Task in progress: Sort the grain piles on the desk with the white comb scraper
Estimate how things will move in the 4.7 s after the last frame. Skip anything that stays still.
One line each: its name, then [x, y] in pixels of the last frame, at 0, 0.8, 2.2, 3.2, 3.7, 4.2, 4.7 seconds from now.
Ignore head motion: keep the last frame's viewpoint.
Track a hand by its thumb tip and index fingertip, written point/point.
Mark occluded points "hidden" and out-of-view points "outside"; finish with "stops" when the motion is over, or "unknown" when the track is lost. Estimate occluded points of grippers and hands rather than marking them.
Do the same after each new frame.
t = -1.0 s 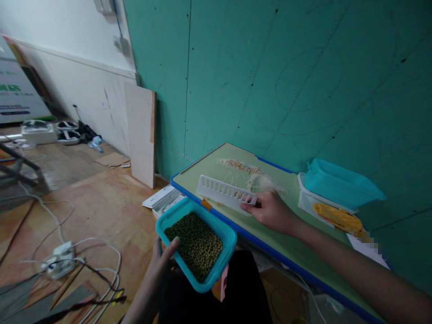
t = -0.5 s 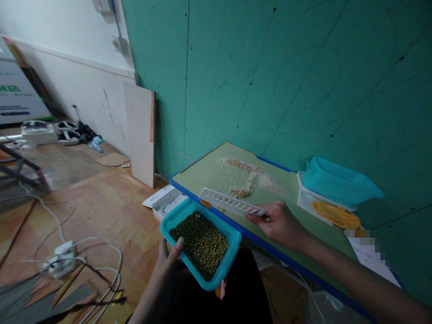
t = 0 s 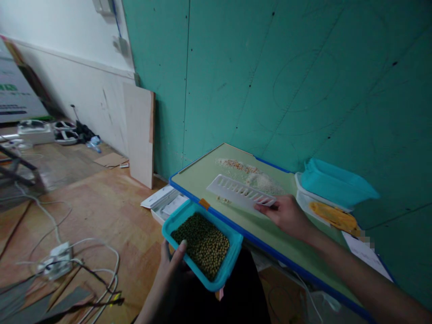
white comb scraper: [241, 194] [233, 194] [231, 198] [244, 172] [238, 175] [236, 179] [235, 182]
teal plastic tub of beans: [202, 244] [202, 244] [209, 250] stops
left hand: [191, 236]/[175, 231] [188, 236]/[175, 231] [195, 240]/[182, 237] unknown
right hand: [253, 206]/[251, 212] [245, 205]/[248, 209] [243, 216]/[243, 228] [251, 184]/[249, 187] [246, 189]/[248, 190] [246, 192]/[245, 193] [246, 195]/[247, 197]

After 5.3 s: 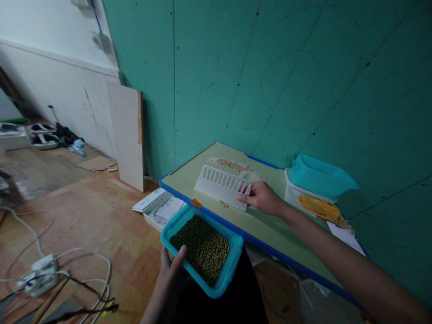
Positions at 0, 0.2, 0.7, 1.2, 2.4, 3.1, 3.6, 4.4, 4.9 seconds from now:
white comb scraper: [223, 187] [223, 188] [221, 210] [238, 183] [228, 199] [235, 175] [234, 176] [228, 180] [226, 178]
right hand: [235, 200]/[233, 200] [236, 202]/[233, 202] [238, 221]/[237, 228] [249, 195]/[249, 198] [242, 213]/[240, 218] [241, 186]/[242, 192] [241, 187]/[242, 190] [237, 193]/[238, 194] [235, 190]/[235, 192]

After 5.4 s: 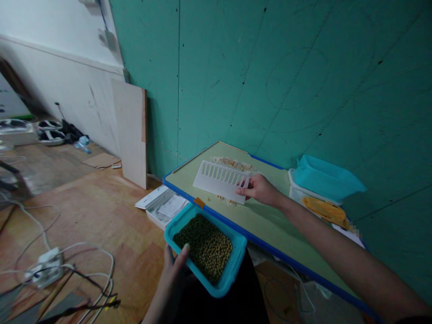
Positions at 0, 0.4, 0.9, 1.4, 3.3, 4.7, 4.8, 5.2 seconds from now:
white comb scraper: [221, 182] [219, 183] [222, 187] [219, 194] [228, 191] [228, 196] stops
right hand: [232, 195]/[235, 193] [231, 197]/[234, 195] [233, 201]/[232, 201] [231, 208]/[231, 209] [240, 204]/[241, 204] [241, 212]/[241, 212] stops

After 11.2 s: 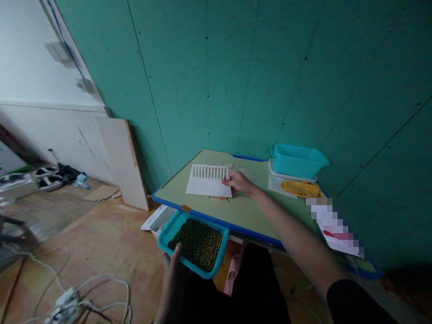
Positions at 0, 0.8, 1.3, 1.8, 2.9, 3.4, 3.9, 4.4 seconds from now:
white comb scraper: [209, 181] [205, 182] [203, 181] [202, 183] [227, 198] [224, 198] [218, 198] [210, 201]
right hand: [216, 183]/[221, 183] [213, 184]/[217, 185] [212, 186]/[214, 185] [211, 187]/[212, 187] [234, 213]/[235, 225] [231, 212]/[234, 224] [228, 208]/[230, 224] [226, 208]/[224, 213]

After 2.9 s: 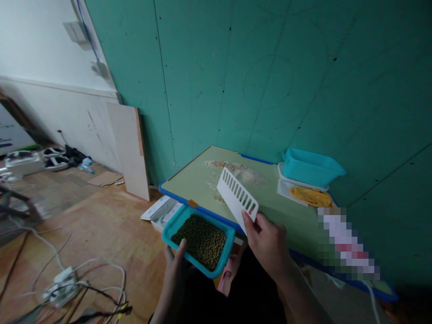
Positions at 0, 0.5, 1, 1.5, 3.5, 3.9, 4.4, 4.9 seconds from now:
white comb scraper: [237, 198] [234, 197] [229, 197] [219, 199] [233, 199] [232, 199] [227, 202] [222, 209]
right hand: [244, 214]/[244, 226] [242, 212]/[242, 225] [239, 209]/[239, 224] [236, 208]/[232, 212] [248, 207]/[246, 215] [246, 208]/[243, 214] [242, 211]/[238, 216] [239, 217]/[236, 223]

